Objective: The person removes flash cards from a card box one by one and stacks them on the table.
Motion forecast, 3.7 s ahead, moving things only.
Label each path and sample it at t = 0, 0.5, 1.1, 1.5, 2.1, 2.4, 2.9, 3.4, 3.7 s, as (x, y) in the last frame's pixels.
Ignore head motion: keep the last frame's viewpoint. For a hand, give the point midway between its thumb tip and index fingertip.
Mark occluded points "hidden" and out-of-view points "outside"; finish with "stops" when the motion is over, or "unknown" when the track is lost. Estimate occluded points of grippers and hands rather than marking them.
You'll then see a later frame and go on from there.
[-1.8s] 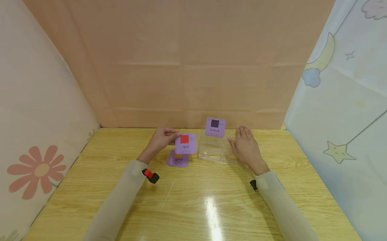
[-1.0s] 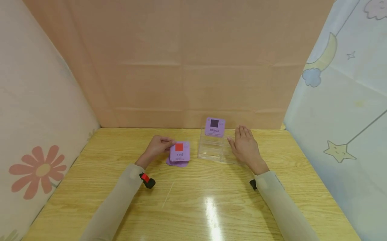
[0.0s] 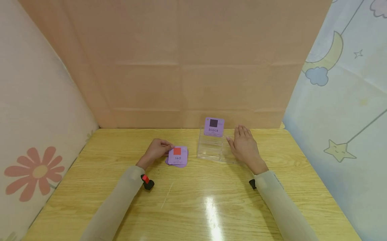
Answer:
left hand: (174, 148) (175, 149) (176, 149) (176, 149) (176, 149) (176, 146) (180, 140) (189, 134) (193, 131)

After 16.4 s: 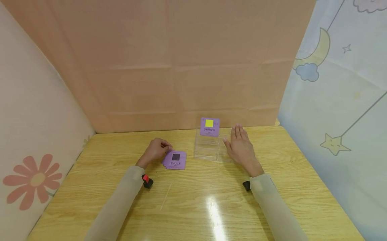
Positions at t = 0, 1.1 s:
left hand: (173, 149) (185, 135)

